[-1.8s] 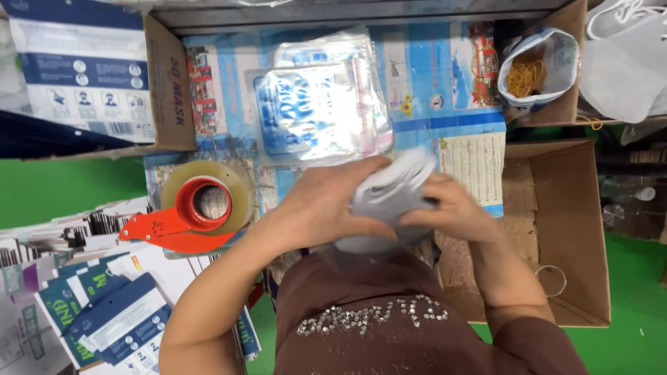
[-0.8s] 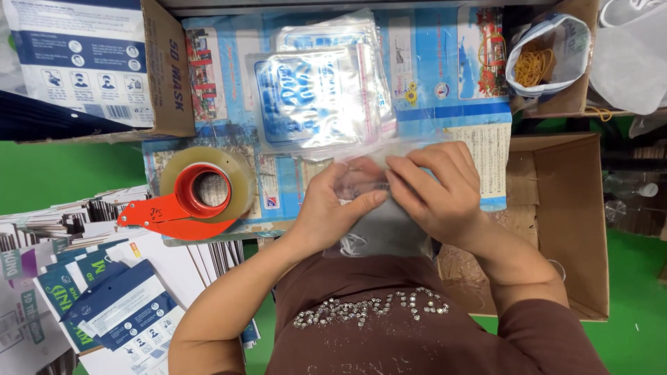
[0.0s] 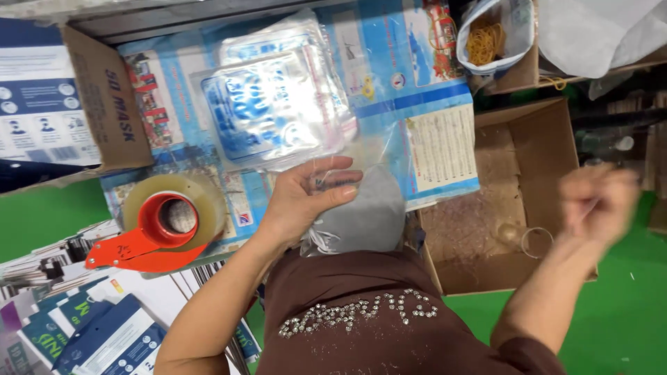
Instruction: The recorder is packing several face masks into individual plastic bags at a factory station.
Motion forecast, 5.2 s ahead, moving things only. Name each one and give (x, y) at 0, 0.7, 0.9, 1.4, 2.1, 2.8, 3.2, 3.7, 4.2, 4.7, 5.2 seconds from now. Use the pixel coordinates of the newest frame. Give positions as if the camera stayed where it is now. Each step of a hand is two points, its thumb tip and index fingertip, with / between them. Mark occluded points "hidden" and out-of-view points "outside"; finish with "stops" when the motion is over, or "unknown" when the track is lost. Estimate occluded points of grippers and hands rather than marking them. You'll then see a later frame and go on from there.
stack of grey face masks: (360, 214) (378, 245) (381, 252) (384, 232) outside outside outside outside outside outside hidden
clear plastic bag: (360, 200) (376, 240) (378, 250) (382, 229) outside outside outside outside outside outside hidden
stack of grey face masks: hidden hidden hidden hidden hidden outside outside outside outside outside (341, 127)
left hand: (349, 193)/(349, 163) (344, 207)/(356, 188) (335, 218)/(349, 206) (335, 222)/(327, 217) (339, 104)/(345, 94) (402, 186)/(405, 186) (397, 185)/(403, 178) (402, 187)/(395, 195) (404, 188)/(393, 200) (409, 183)/(396, 194) (342, 142)/(330, 119)
right hand: (605, 183)/(598, 206) (409, 196)/(401, 189) (416, 202)/(412, 202) (421, 197)/(422, 187) (412, 142)/(411, 131) (413, 143)/(412, 136) (404, 145)/(404, 137) (424, 125)/(424, 113) outside outside (388, 140)/(387, 98)

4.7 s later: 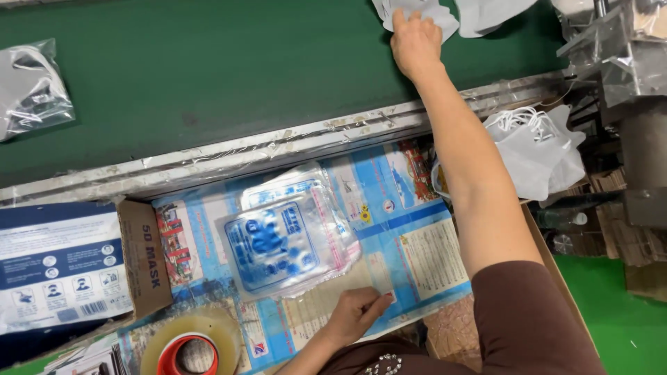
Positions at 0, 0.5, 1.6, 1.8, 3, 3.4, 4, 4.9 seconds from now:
stack of grey face masks: (415, 15) (321, 267) (333, 339) (343, 343) (332, 222) (345, 250) (331, 301) (323, 300)
clear plastic bag: hidden hidden hidden hidden (260, 245) (311, 295) (335, 323) (325, 284)
left hand: (390, 302)/(380, 313) (323, 279)/(310, 258) (331, 339)/(324, 303) (336, 347)/(331, 312) (272, 233)/(269, 232) (303, 292)/(298, 280) (340, 330)/(325, 277) (328, 283)/(319, 265)
right hand: (399, 36)/(405, 19) (362, 272)/(354, 236) (339, 334)/(330, 296) (342, 329)/(332, 298) (323, 246)/(329, 215) (326, 271)/(326, 249) (352, 322)/(339, 302) (340, 274)/(337, 267)

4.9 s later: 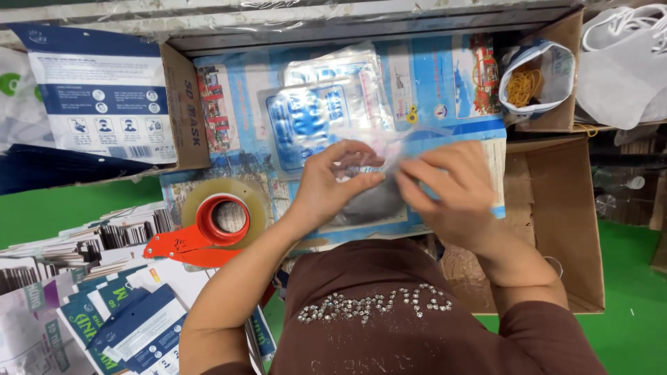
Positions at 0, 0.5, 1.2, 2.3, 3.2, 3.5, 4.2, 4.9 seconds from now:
stack of grey face masks: (375, 196) (390, 216) (416, 230) (346, 138) outside stops
clear plastic bag: (375, 182) (390, 200) (413, 214) (341, 138) outside stops
left hand: (379, 181)/(372, 161) (382, 188)/(374, 138) (409, 196)/(416, 178) (293, 139)/(293, 129) (403, 207)/(406, 204) stops
right hand: (403, 172)/(405, 162) (407, 144)/(411, 133) (460, 212)/(453, 189) (473, 130)/(479, 118) (422, 8)/outside (432, 5)/outside (434, 3)/outside outside

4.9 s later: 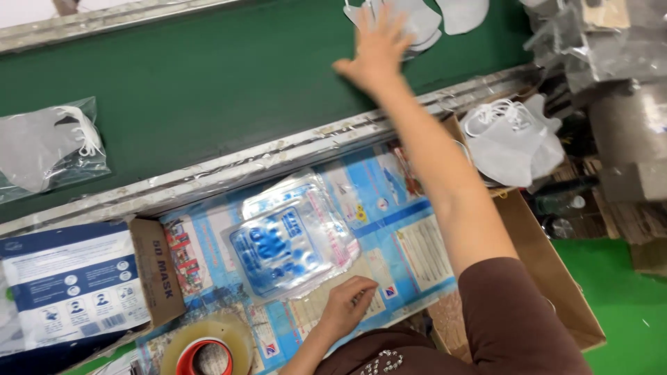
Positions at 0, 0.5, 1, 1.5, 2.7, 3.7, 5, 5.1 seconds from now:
stack of grey face masks: (404, 23) (340, 66) (319, 299) (341, 308) (342, 214) (338, 252) (325, 294) (320, 293)
clear plastic bag: hidden (275, 250) (275, 250) (275, 250) (261, 242) (294, 302) (331, 288) (325, 284)
left hand: (372, 292)/(375, 287) (369, 304)/(369, 287) (324, 320)/(299, 280) (331, 366)/(330, 316) (289, 244)/(283, 221) (306, 297)/(301, 283) (326, 301)/(311, 300) (327, 302)/(313, 299)
right hand: (338, 68)/(364, 9) (363, 77)/(361, 60) (346, 314)/(333, 257) (361, 322)/(351, 288) (334, 232)/(331, 220) (334, 275)/(332, 255) (347, 274)/(349, 251) (351, 277)/(353, 254)

